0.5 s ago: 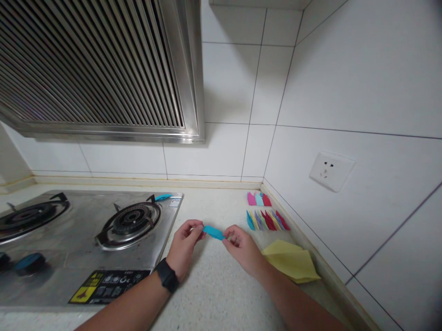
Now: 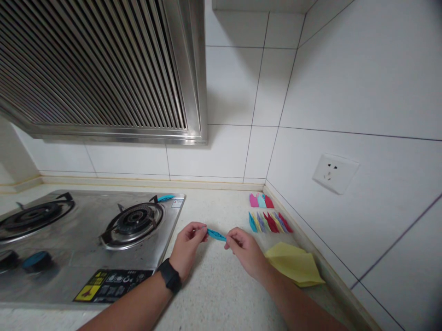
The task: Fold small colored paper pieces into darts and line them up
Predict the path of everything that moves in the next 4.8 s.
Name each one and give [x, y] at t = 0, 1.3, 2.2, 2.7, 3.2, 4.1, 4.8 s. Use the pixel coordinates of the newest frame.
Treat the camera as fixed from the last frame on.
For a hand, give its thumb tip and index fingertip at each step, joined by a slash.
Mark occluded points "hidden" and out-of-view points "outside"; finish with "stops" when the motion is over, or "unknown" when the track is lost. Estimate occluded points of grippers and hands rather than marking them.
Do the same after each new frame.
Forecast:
blue folded paper dart: [217, 235] [222, 244] [219, 242] [221, 244] [221, 246] [221, 245] [215, 235]
left hand: [207, 229]/[207, 228] [215, 236]/[217, 242] [216, 242]/[218, 244] [218, 243]/[219, 246] [218, 246]/[217, 250] [218, 243]/[219, 249] [213, 233]/[215, 239]
right hand: [227, 237]/[227, 243] [224, 238]/[225, 247] [223, 241]/[223, 246] [223, 242]/[223, 247] [223, 246]/[223, 249] [223, 245]/[223, 249] [220, 252]/[222, 253]

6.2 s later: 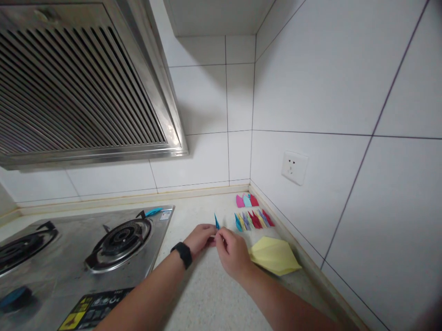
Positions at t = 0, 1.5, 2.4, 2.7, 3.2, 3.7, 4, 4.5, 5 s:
blue folded paper dart: [218, 224] [232, 224] stops
left hand: [221, 231]/[218, 238] [233, 223]/[231, 227] stops

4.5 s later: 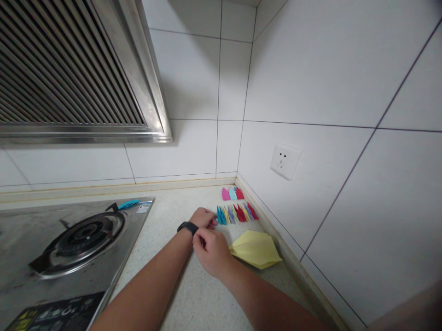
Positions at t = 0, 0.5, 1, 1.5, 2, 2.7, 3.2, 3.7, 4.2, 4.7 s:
blue folded paper dart: [129, 204] [129, 204] [129, 204] [131, 204] [146, 199] [176, 234] [182, 231] [179, 233] stops
left hand: [218, 216]/[217, 222] [217, 215]/[218, 221] [189, 203]/[190, 204] [130, 206]/[134, 197] [148, 204]/[152, 199] [183, 236]/[185, 226] [180, 233]/[183, 231] [178, 235]/[181, 233] stops
right hand: [197, 236]/[196, 244] [197, 236]/[196, 245] [193, 242]/[193, 250] [192, 245]/[191, 253] [193, 244]/[191, 252] [190, 238]/[190, 235] [199, 231]/[195, 229] stops

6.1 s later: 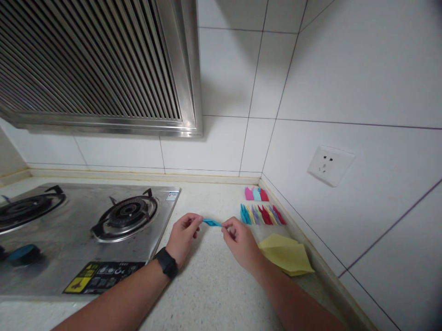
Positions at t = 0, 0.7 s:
right hand: [224, 230]/[223, 229] [219, 243]/[212, 243]

